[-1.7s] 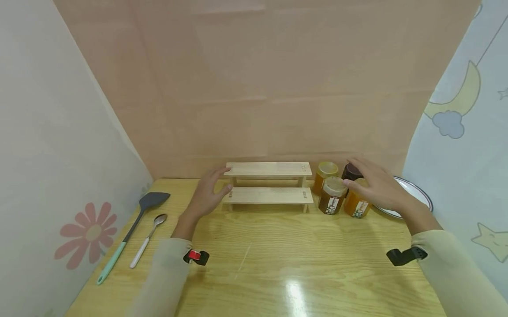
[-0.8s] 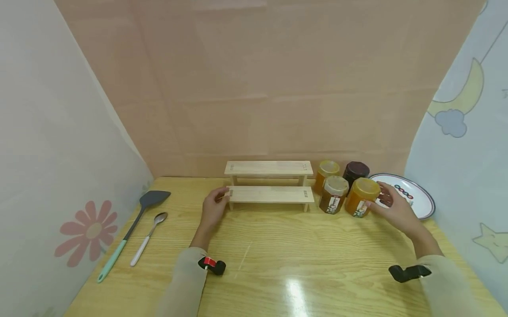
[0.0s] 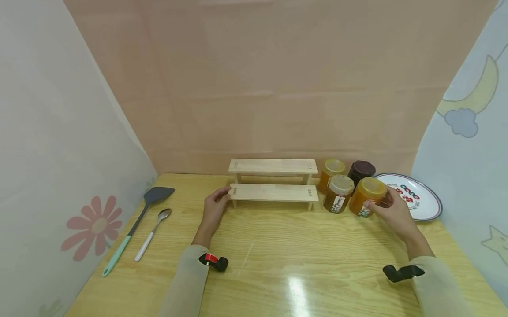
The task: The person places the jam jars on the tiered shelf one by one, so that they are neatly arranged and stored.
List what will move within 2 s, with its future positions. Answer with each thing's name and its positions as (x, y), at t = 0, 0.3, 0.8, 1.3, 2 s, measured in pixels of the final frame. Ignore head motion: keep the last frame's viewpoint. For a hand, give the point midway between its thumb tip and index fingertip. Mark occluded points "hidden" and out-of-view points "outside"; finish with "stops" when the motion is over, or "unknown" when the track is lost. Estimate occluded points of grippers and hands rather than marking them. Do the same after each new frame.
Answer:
orange jam jar with yellow lid: (367, 197) (367, 197) (371, 197) (385, 191) (358, 169)
right hand: (380, 195) (379, 196) (382, 195) (393, 187) (366, 163)

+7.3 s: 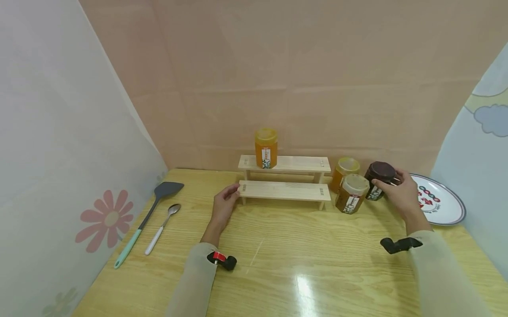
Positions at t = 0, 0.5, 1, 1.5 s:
dark purple jam jar: (379, 180) (389, 175) (387, 164) (365, 155)
right hand: (391, 173) (402, 169) (401, 156) (378, 145)

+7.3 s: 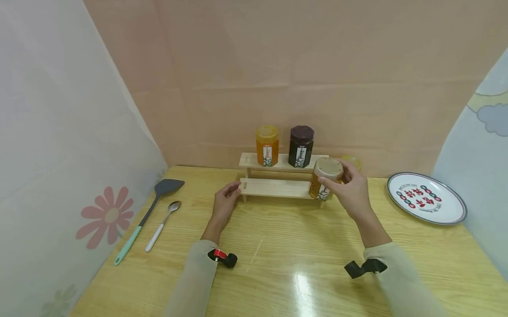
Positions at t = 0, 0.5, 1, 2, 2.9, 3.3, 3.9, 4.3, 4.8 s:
brown jam jar with pale lid: (325, 180) (291, 177) (273, 177) (270, 178) stops
right hand: (334, 168) (296, 166) (275, 168) (278, 178) (280, 177) (314, 175) (365, 161) (359, 166) (358, 167)

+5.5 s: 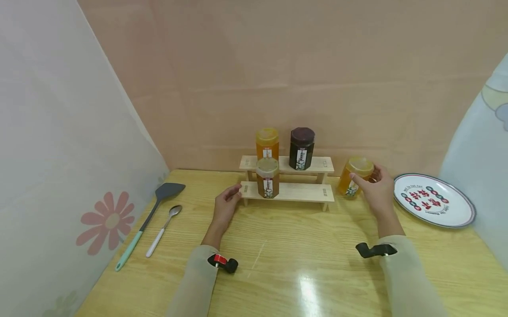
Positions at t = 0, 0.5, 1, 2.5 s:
golden yellow jam jar: (355, 177) (352, 171) (327, 178) (302, 180)
right hand: (368, 168) (365, 164) (337, 169) (312, 180)

